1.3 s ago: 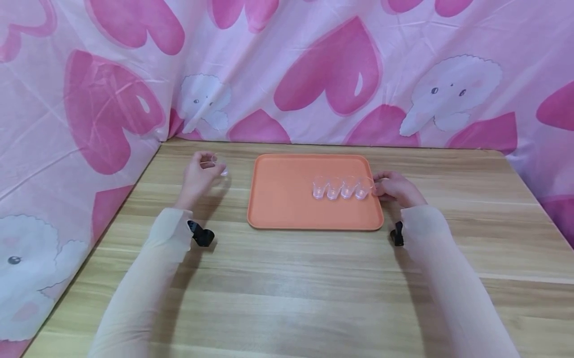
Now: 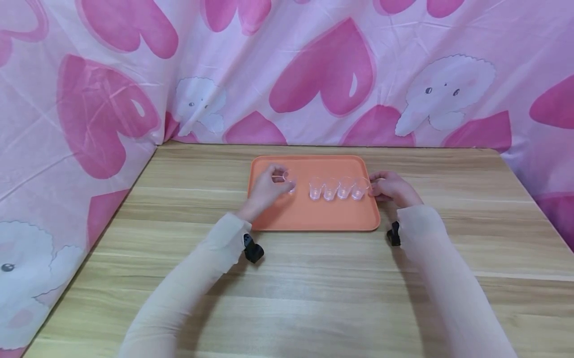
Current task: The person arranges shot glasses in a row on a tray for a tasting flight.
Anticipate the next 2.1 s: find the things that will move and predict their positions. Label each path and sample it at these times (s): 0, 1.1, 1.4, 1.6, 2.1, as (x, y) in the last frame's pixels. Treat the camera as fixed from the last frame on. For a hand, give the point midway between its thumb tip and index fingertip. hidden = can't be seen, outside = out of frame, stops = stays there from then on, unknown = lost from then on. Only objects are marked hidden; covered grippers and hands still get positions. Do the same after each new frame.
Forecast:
clear shot glass: (289, 185) (301, 189) stops
left hand: (291, 177) (304, 184) (303, 185) (301, 185) (282, 180)

